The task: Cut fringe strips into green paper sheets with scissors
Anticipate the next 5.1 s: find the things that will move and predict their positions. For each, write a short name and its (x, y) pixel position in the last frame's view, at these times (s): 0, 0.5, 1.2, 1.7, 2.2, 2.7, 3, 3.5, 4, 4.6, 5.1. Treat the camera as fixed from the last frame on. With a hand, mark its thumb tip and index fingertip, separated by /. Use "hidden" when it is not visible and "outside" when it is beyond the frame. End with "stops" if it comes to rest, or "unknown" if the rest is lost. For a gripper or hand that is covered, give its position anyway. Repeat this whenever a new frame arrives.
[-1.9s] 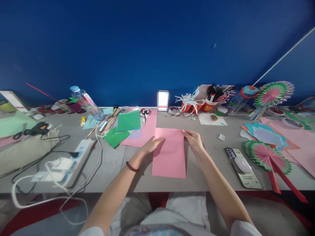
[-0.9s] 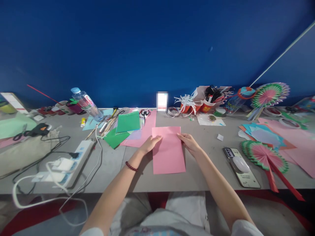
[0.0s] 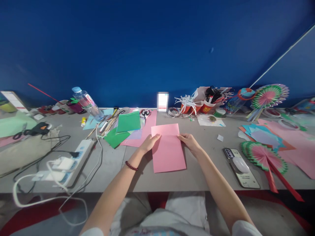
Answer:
folded pink paper sheet: (167, 147) (166, 145) (162, 142) (162, 141) (159, 139) (158, 135) (159, 135) (162, 137) (166, 146) (169, 153) (169, 154)
left hand: (161, 134)/(162, 136) (159, 133)/(158, 137) (156, 131)/(156, 134) (155, 130)/(156, 132) (152, 127)/(153, 130) (149, 126)/(150, 127) (150, 126)/(151, 127) (154, 128)/(155, 129) (158, 133)/(160, 136) (163, 140)/(164, 142) (164, 142)/(164, 142)
right hand: (176, 136)/(174, 139) (175, 137)/(173, 140) (172, 139)/(172, 141) (172, 138)/(171, 141) (173, 137)/(172, 141) (174, 136)/(172, 140) (176, 135)/(173, 138) (176, 134)/(174, 138) (177, 136)/(173, 137) (180, 132)/(178, 137) (180, 131)/(178, 133)

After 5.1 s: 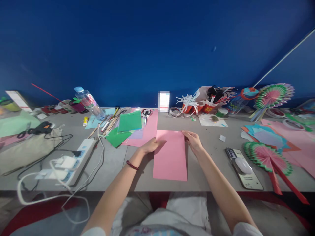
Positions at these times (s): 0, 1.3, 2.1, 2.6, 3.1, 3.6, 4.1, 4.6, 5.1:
folded pink paper sheet: (170, 154) (170, 137) (175, 150) (171, 150) stops
left hand: (166, 142)/(166, 142) (168, 143)/(170, 135) (182, 161)/(185, 152) (185, 158)/(184, 146) (182, 153)/(184, 144) stops
right hand: (182, 131)/(180, 133) (181, 142)/(172, 139) (180, 138)/(178, 132) (183, 138)/(181, 138) (182, 138)/(181, 139) (181, 136)/(180, 137) (179, 131)/(179, 132) (182, 138)/(182, 140) (182, 139)/(182, 141)

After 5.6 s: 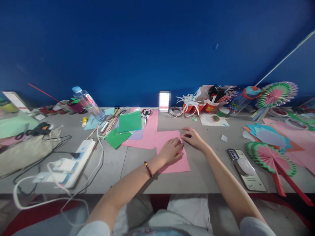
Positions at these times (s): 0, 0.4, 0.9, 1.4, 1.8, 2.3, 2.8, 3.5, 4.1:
right hand: (182, 136)/(182, 138) (181, 133)/(180, 134) (181, 131)/(179, 132) unknown

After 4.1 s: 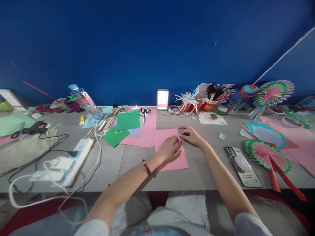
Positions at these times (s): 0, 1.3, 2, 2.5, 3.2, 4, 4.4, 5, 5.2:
folded pink paper sheet: (170, 149) (171, 148) (184, 142) (178, 135) stops
left hand: (181, 151)/(183, 143) (182, 156)/(184, 145) (172, 142)/(176, 138) (164, 147)/(168, 143) (162, 151)/(168, 146) (132, 161)/(136, 163) (149, 153)/(153, 149) (169, 151)/(169, 147) (169, 150)/(169, 148)
right hand: (180, 135)/(181, 138) (189, 139)/(179, 134) (188, 172)/(185, 163) (170, 154)/(166, 145) (174, 139)/(169, 139) (173, 140)/(168, 139) (173, 139)/(168, 139) (168, 137)/(166, 139) (168, 137)/(166, 139)

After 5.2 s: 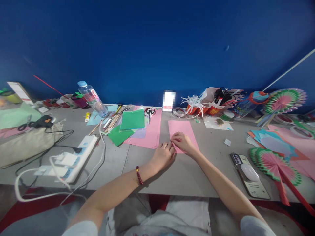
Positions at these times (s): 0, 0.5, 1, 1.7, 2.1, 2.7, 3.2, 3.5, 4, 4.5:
right hand: (172, 139)/(171, 141) (172, 137)/(169, 139) (172, 135)/(169, 137) (171, 130)/(168, 131) (170, 127)/(169, 129) (171, 122)/(170, 126) (171, 123)/(169, 124) (173, 136)/(171, 137) (171, 138)/(170, 139) (171, 132)/(169, 133)

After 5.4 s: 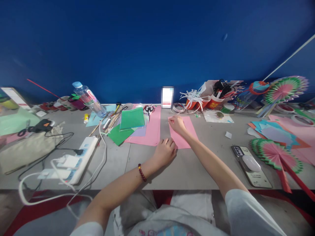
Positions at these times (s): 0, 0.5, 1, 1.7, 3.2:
right hand: (171, 121)/(170, 125) (171, 118)/(170, 122) (171, 120)/(167, 121) (174, 139)/(170, 140) (173, 126)/(168, 123)

